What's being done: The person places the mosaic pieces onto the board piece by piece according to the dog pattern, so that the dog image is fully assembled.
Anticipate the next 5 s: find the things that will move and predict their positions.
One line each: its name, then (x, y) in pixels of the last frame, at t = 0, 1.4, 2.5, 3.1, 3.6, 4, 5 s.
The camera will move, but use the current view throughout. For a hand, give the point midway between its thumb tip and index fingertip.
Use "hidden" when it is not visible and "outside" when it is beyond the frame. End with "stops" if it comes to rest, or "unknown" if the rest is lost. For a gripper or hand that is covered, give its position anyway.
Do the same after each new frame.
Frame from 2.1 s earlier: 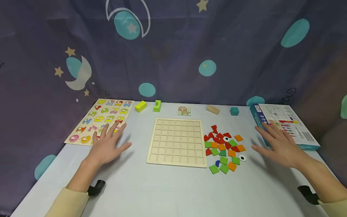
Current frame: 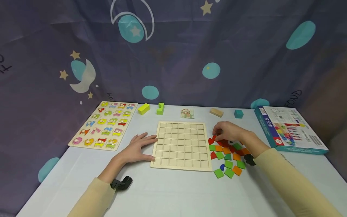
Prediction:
red quarter-circle mosaic piece: (214, 138) (194, 126) (170, 124) stops
right hand: (219, 138) (198, 125) (175, 122) (173, 124) (173, 125) (173, 125) (194, 122)

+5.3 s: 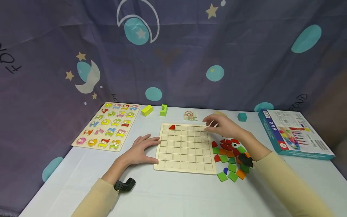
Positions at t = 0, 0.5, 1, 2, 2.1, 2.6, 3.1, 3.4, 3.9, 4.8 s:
orange square mosaic piece: (223, 151) (223, 151) (222, 151) (217, 140) (214, 138) (199, 131) (187, 123) (182, 123) (178, 127) (178, 128)
right hand: (209, 127) (225, 135) (226, 152) (221, 140) (219, 138) (204, 130) (192, 122) (187, 122) (183, 126) (189, 122)

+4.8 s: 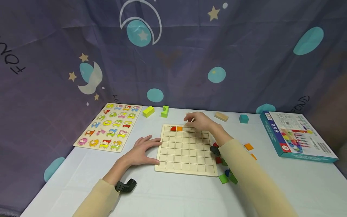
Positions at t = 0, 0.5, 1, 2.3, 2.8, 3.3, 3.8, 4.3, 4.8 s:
red quarter-circle mosaic piece: (223, 135) (223, 135) (223, 135) (223, 134) (215, 129) (200, 127) (188, 126) (185, 129) (186, 129)
right hand: (190, 123) (210, 122) (225, 128) (227, 135) (220, 129) (205, 126) (193, 125) (189, 128) (193, 125)

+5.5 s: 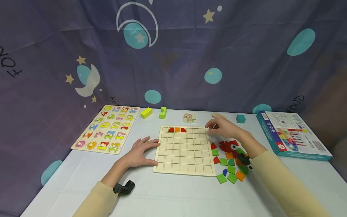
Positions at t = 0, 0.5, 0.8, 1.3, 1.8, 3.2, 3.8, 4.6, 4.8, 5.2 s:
red quarter-circle mosaic piece: (214, 146) (214, 146) (213, 146) (214, 146) (214, 144) (173, 128) (165, 133) stops
right hand: (211, 131) (216, 143) (216, 145) (218, 147) (219, 145) (179, 128) (169, 132) (169, 134) (170, 133) (180, 131)

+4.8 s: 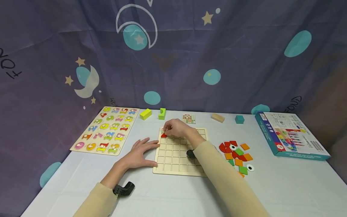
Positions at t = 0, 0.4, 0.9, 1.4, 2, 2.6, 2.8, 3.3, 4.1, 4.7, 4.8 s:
green square mosaic piece: (215, 153) (215, 153) (215, 153) (215, 153) (215, 153) (215, 154) (214, 149) (192, 140) (165, 138) (163, 140) (163, 140)
right hand: (169, 134) (179, 131) (200, 133) (215, 142) (219, 155) (220, 154) (220, 148) (198, 138) (170, 136) (167, 139) (167, 139)

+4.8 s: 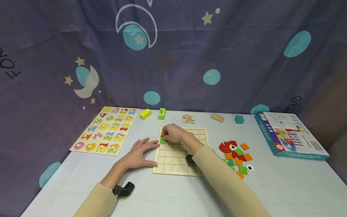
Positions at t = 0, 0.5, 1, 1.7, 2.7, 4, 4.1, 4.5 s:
white round eye piece: (233, 148) (233, 148) (233, 148) (233, 148) (233, 148) (201, 135) (196, 134) (182, 132)
right hand: (167, 139) (168, 140) (181, 137) (208, 139) (236, 148) (205, 134) (201, 133) (186, 132)

